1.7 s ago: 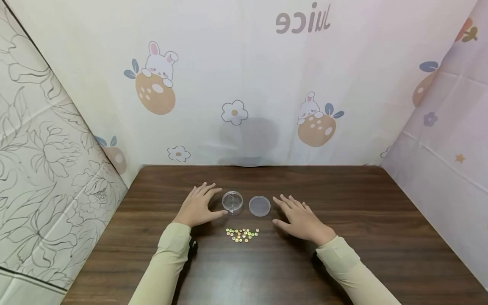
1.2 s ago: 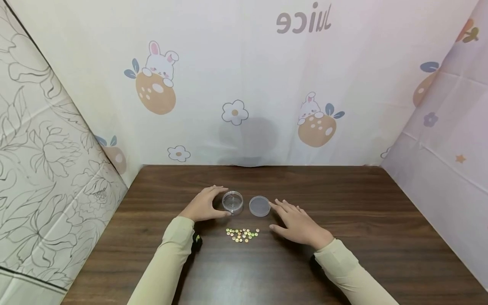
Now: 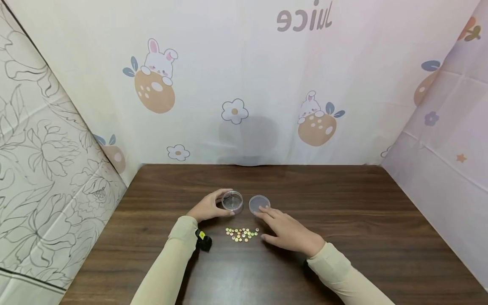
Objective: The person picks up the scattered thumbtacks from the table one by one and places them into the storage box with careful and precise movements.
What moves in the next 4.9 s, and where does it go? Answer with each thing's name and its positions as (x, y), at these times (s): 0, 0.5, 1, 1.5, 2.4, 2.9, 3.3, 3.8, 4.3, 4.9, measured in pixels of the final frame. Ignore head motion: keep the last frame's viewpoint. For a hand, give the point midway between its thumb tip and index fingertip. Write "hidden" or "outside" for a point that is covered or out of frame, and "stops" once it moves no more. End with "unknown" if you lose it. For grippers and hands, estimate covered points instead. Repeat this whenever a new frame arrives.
gold thumbtack: (257, 229) (257, 229) (257, 229) (257, 229) (256, 227) (251, 220) (247, 212) (242, 208) (239, 208) hidden
right hand: (265, 225) (263, 229) (265, 232) (265, 231) (265, 229) (259, 221) (253, 214) (249, 210) stops

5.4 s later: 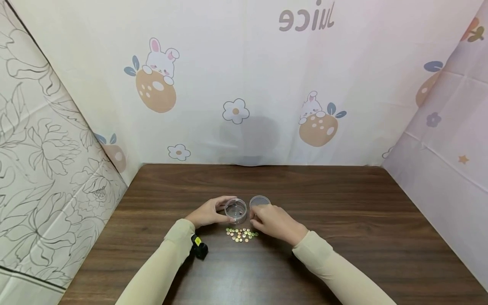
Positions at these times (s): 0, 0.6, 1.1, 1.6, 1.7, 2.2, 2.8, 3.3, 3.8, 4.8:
gold thumbtack: (256, 234) (256, 234) (256, 234) (256, 234) (256, 234) (257, 232) (253, 221) (248, 213) (241, 210) hidden
right hand: (259, 222) (264, 232) (264, 236) (265, 234) (265, 234) (264, 232) (260, 222) (254, 214) (249, 211) (247, 210)

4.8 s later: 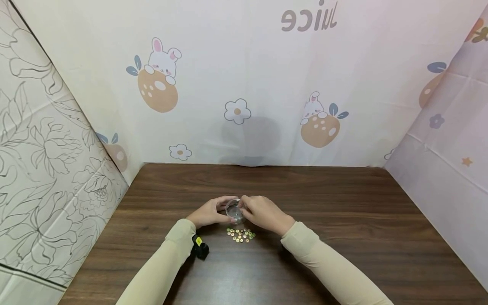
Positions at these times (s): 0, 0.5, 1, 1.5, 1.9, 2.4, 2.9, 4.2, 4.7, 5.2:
gold thumbtack: (254, 235) (254, 235) (254, 235) (254, 235) (254, 235) (254, 234) (254, 232) (246, 215) (242, 211) (240, 211)
right hand: (248, 210) (255, 213) (262, 223) (263, 235) (264, 234) (264, 233) (263, 232) (253, 218) (250, 213) (247, 212)

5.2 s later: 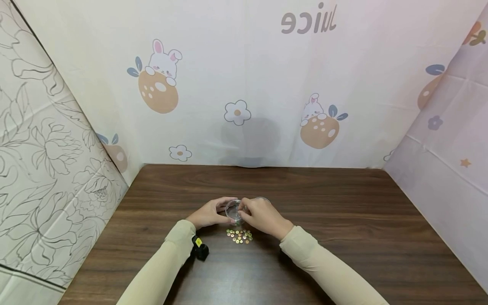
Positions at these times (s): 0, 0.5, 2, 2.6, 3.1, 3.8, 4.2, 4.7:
gold thumbtack: (249, 231) (249, 231) (247, 230) (249, 232) (247, 229) (243, 216) stops
right hand: (247, 213) (249, 215) (258, 231) (257, 232) (255, 231) (250, 218) stops

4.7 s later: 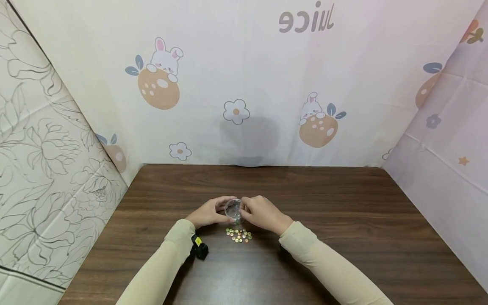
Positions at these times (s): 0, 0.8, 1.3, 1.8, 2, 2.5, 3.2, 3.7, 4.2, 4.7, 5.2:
gold thumbtack: (249, 234) (249, 234) (249, 234) (249, 234) (249, 232) (249, 232) (249, 232) (247, 227) (243, 214) stops
right hand: (248, 213) (252, 216) (256, 227) (258, 232) (258, 233) (258, 232) (258, 232) (257, 229) (250, 216) (247, 212) (248, 212)

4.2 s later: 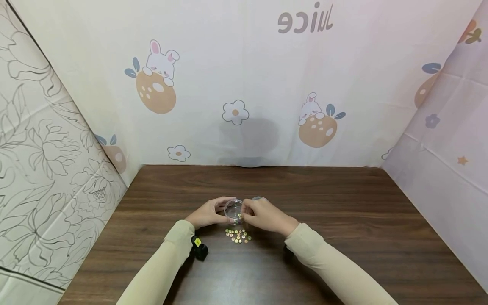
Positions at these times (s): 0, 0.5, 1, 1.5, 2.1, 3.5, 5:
gold thumbtack: (249, 238) (249, 238) (249, 238) (249, 238) (249, 238) (249, 237) (246, 218)
right hand: (250, 217) (247, 213) (247, 213) (249, 213) (256, 227) (259, 239) (254, 221)

